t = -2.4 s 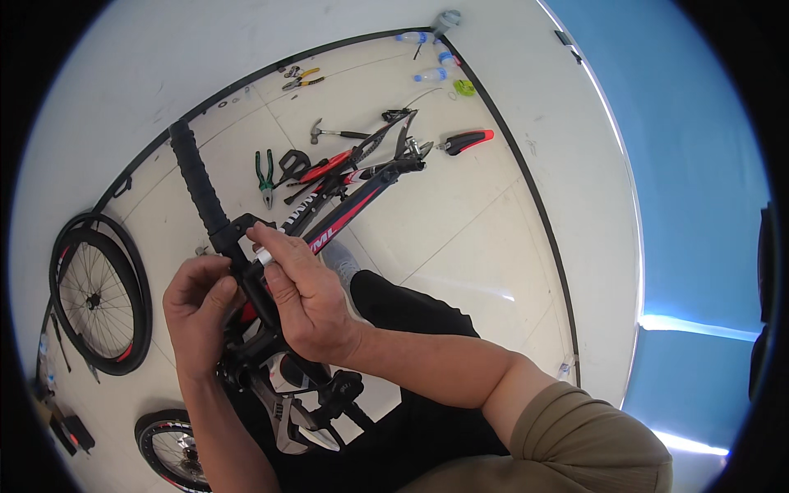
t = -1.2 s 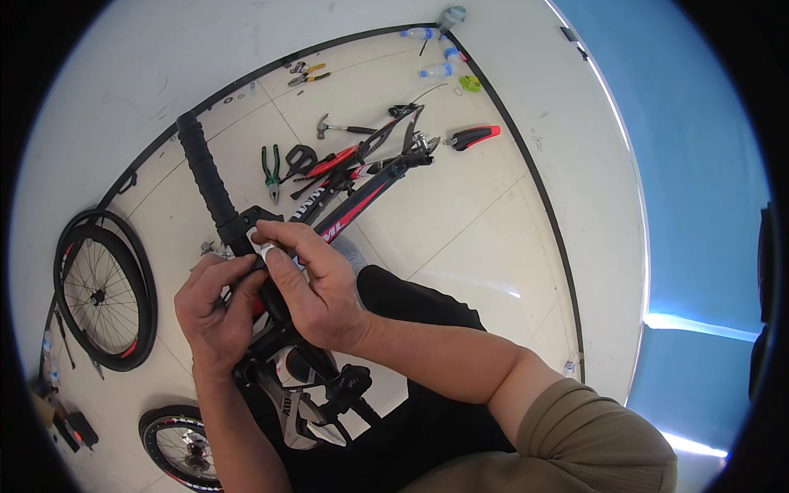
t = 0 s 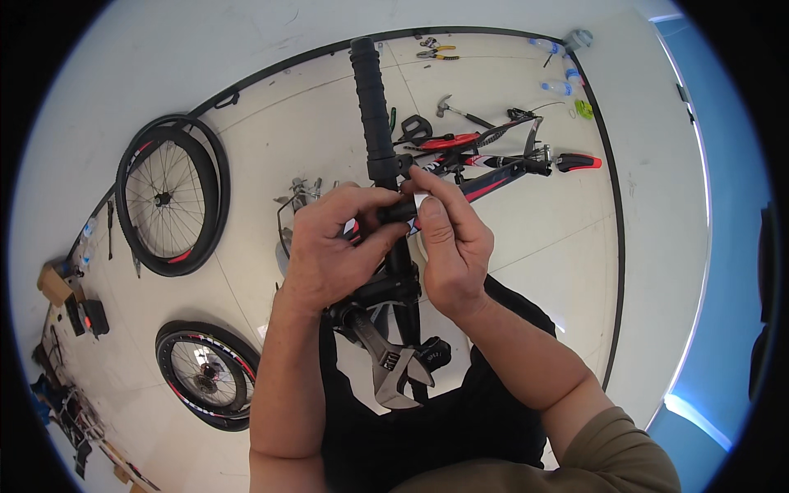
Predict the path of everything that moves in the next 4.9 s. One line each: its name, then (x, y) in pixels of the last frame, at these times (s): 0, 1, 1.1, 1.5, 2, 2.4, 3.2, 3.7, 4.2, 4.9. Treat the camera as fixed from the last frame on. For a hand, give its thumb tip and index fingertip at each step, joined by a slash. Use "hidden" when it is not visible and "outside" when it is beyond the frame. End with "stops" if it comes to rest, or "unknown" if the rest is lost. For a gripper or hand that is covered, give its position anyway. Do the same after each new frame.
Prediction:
left hand: (395, 231)/(395, 198) (385, 226)/(385, 198) (386, 227)/(385, 197) (397, 227)/(388, 199) (393, 224)/(394, 200) (391, 224)/(386, 193) (386, 226)/(383, 196) (382, 222)/(377, 203) stops

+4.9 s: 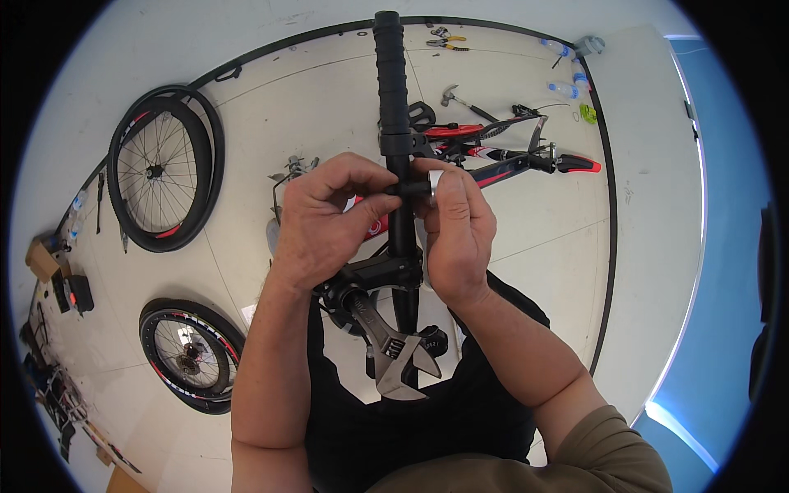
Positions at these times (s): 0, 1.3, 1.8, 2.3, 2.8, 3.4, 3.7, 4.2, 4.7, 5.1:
left hand: (391, 205)/(389, 183) (392, 207)/(393, 185) (394, 208)/(400, 185) (394, 210)/(399, 185) (323, 166)/(316, 131) (253, 176)/(246, 155) (287, 221)/(277, 203) (301, 227)/(288, 209) (287, 222)/(277, 205) (276, 258)/(268, 242)
right hand: (448, 179)/(418, 164) (422, 196)/(429, 163) (446, 179)/(430, 168) (456, 175)/(440, 160) (514, 156)/(501, 144) (623, 271)/(626, 241) (607, 313)/(611, 284) (556, 325)/(556, 302) (571, 341)/(569, 316) (613, 382)/(619, 353)

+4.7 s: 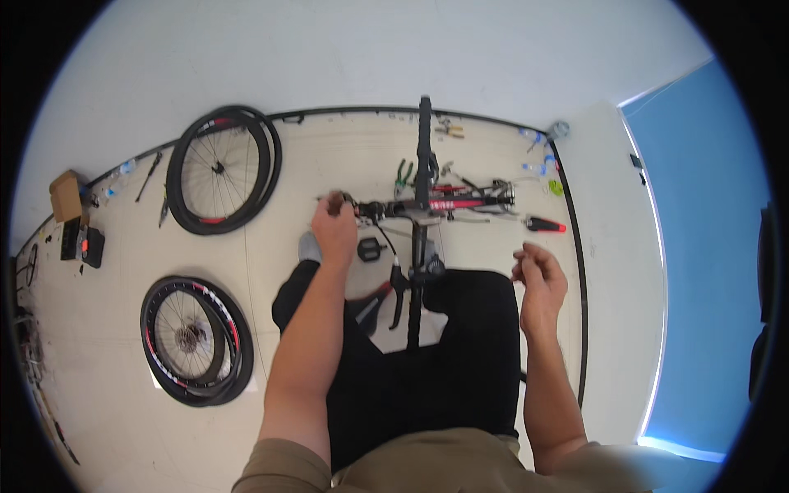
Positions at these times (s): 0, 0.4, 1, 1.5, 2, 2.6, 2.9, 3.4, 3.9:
small screw: hidden hidden hidden hidden (368, 147) (343, 125) (349, 143) (336, 131) (348, 155)
left hand: (345, 202)/(339, 193) (330, 224)/(324, 217) (316, 177)/(305, 172) (334, 180)/(328, 179) (331, 186)/(328, 191) (288, 179)/(291, 180) (296, 178)/(299, 178) (296, 173)/(299, 172) (303, 177)/(307, 177)
right hand: (527, 258)/(522, 245) (553, 246)/(548, 229) (365, 71)/(360, 65) (362, 123)/(360, 119) (369, 147)/(367, 145) (343, 127)/(341, 124) (346, 144)/(348, 144) (342, 133)/(339, 131) (349, 154)/(354, 153)

